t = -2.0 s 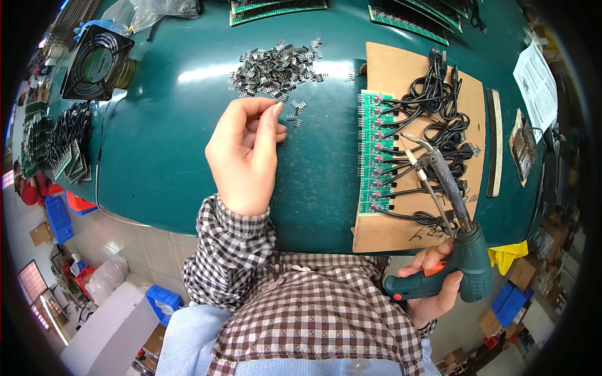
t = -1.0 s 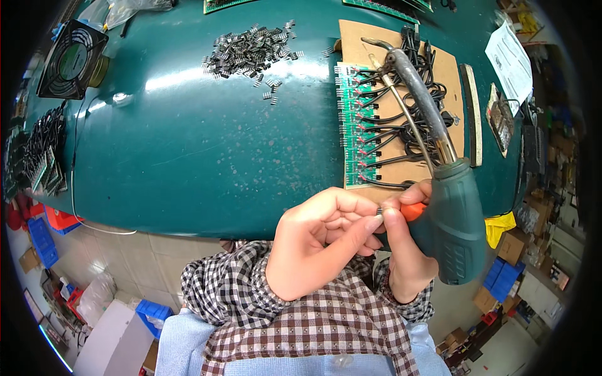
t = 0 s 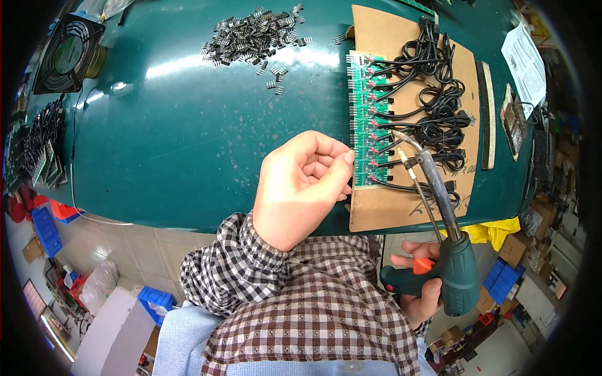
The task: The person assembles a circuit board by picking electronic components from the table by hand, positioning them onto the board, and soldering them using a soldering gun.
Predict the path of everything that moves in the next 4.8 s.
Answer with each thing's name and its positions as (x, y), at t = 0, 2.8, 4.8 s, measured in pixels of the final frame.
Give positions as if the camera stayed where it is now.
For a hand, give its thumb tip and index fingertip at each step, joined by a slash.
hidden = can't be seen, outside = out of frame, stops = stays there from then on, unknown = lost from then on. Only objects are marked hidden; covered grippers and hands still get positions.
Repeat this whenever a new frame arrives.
green soldering gun: (456, 248) (441, 246) (439, 252)
right hand: (440, 280)/(431, 240) (426, 278)/(424, 244) (422, 287)/(414, 255)

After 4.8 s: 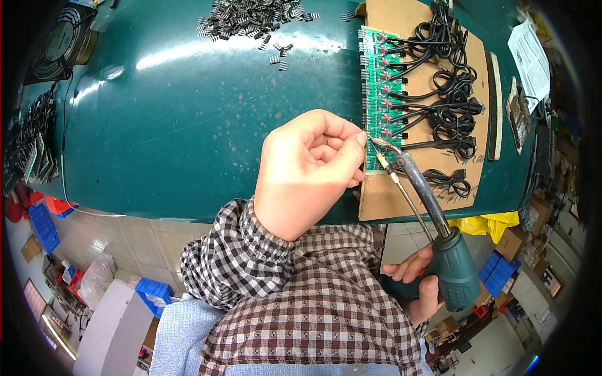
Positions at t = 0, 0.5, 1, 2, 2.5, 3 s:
green soldering gun: (449, 243) (457, 247) (478, 227) (481, 226) (484, 224) (488, 173)
small black pin connector: hidden hidden hidden hidden (252, 45) (412, 193)
left hand: (364, 138)/(360, 138) (364, 138)/(360, 139) (351, 131)/(343, 115) (278, 72)/(263, 49) (252, 51)/(242, 48) (397, 200)/(394, 174)
right hand: (433, 280)/(422, 246) (441, 279)/(426, 253) (471, 264)/(450, 228) (475, 255)/(455, 226) (477, 258)/(459, 224) (413, 211)/(445, 176)

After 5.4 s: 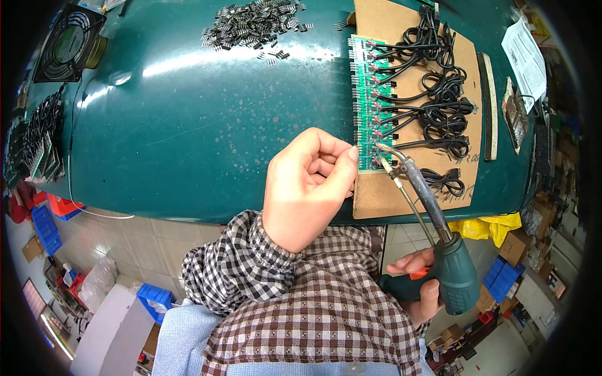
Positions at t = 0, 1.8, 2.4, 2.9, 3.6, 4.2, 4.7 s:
green soldering gun: (449, 249) (444, 248) (441, 248) (446, 252) (472, 209) (472, 213) (470, 188)
small black pin connector: hidden hidden hidden hidden (271, 69) (261, 60) (407, 218)
left hand: (352, 154)/(349, 157) (354, 154)/(349, 159) (352, 153)/(348, 156) (354, 154)/(349, 157) (269, 79)/(264, 71) (261, 65)/(256, 64) (387, 216)/(388, 197)
right hand: (437, 280)/(426, 247) (433, 279)/(426, 246) (426, 279)/(421, 246) (430, 283)/(421, 253) (469, 240)/(445, 215) (467, 245)/(444, 218) (402, 228)/(439, 192)

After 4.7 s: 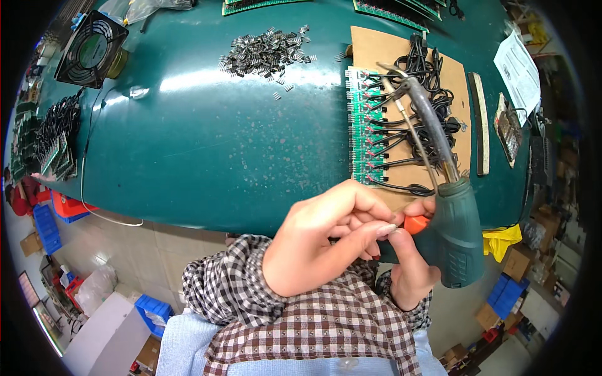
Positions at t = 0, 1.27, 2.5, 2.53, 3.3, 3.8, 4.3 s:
green soldering gun: (455, 197) (457, 199) (453, 256) (452, 256) (438, 266) (434, 265) (431, 259)
small black pin connector: (397, 226) (386, 224) (351, 176) (351, 176) (351, 175) (352, 175) hidden
left hand: (378, 223)/(378, 206) (366, 236)/(371, 219) (347, 177)/(345, 180) (348, 178)/(345, 181) (350, 175)/(345, 181) (352, 174)/(346, 180) unknown
right hand: (393, 235)/(426, 203) (393, 229)/(423, 198) (431, 283)/(428, 256) (430, 283)/(427, 256) (422, 295)/(420, 262) (420, 294)/(416, 267) (417, 291)/(417, 261)

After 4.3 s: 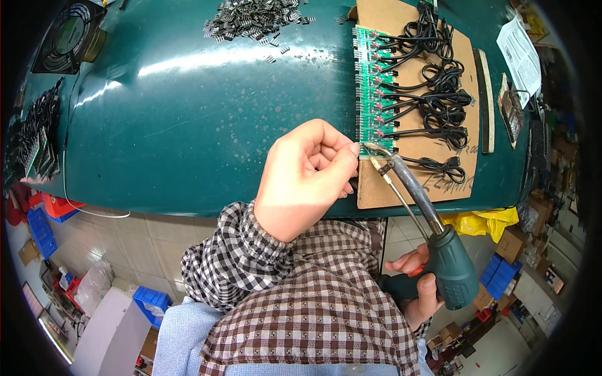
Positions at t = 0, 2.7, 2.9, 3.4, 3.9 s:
green soldering gun: (443, 241) (440, 247) (446, 250) (455, 245) (467, 230)
right hand: (430, 275)/(427, 242) (426, 281)/(412, 264) (433, 280)/(423, 249) (443, 275)/(428, 249) (460, 260)/(440, 235)

